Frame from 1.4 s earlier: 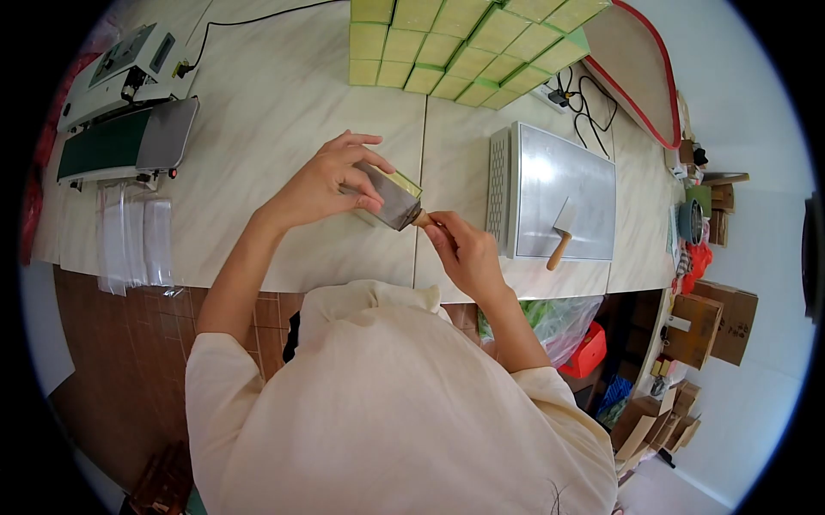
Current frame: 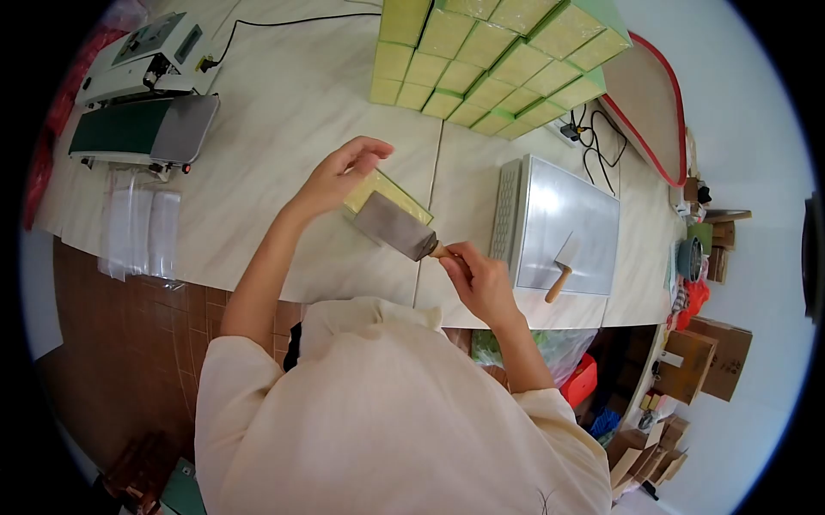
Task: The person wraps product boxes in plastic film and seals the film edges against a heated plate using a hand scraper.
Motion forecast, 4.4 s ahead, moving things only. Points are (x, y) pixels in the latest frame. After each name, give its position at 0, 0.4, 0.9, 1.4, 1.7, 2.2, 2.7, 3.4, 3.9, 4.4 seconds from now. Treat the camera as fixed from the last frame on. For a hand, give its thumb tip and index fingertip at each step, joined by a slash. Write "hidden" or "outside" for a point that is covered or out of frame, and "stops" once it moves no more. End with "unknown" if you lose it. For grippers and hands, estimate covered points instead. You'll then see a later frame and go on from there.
green and yellow film-wrapped box: (384, 206) (384, 208) (390, 208) (388, 210) (389, 209) (389, 208) (388, 206) (379, 227) (454, 181) (660, 68)
metal scraper with wooden handle: (409, 234) (429, 246) (455, 275) (397, 215) (407, 223) (408, 216) (529, 239) (551, 251) stops
left hand: (386, 172)/(390, 163) (331, 166)/(370, 152) (331, 153)/(370, 151) (329, 154)/(375, 154) (331, 154)/(370, 151) (328, 155)/(369, 152) (328, 154)/(369, 150) (372, 249)/(364, 203) (426, 188)/(430, 173) (410, 252)/(414, 236)
right hand: (441, 261)/(451, 254) (455, 275)/(467, 276) (484, 303)/(493, 300) (424, 243)/(434, 241) (435, 254)/(445, 253) (430, 246)/(444, 247) (528, 247)/(515, 255) (464, 262)/(489, 236) (487, 246)/(512, 199) (671, 81)/(688, 80)

